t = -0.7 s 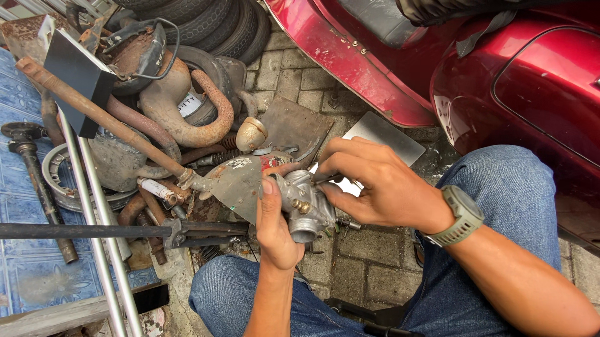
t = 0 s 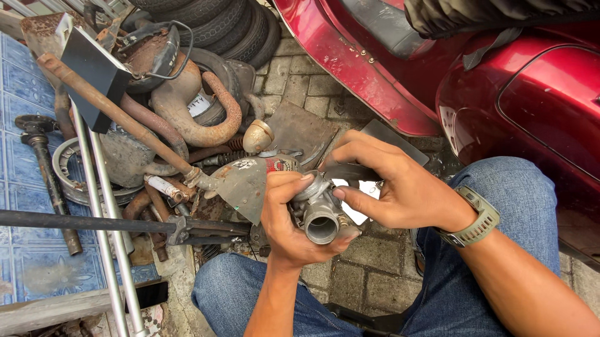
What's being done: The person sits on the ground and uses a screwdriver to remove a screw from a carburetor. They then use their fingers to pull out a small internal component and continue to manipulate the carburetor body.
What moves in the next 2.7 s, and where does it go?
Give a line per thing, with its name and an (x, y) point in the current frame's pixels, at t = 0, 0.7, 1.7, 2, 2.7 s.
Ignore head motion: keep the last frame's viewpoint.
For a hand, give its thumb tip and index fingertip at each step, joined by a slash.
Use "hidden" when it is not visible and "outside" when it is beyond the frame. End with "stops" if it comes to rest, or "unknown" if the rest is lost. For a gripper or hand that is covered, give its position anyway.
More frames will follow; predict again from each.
silver metal carburetor: (319, 206) (321, 206) (323, 196) (324, 186) (327, 174)
left hand: (353, 234)/(308, 181) (360, 233)/(301, 188) (341, 246)/(308, 232) (334, 239)/(311, 205) (310, 210)/(316, 180)
right hand: (335, 191)/(328, 165) (331, 192)/(322, 163) (335, 202)/(342, 150) (334, 199)/(353, 144) (331, 196)/(358, 143)

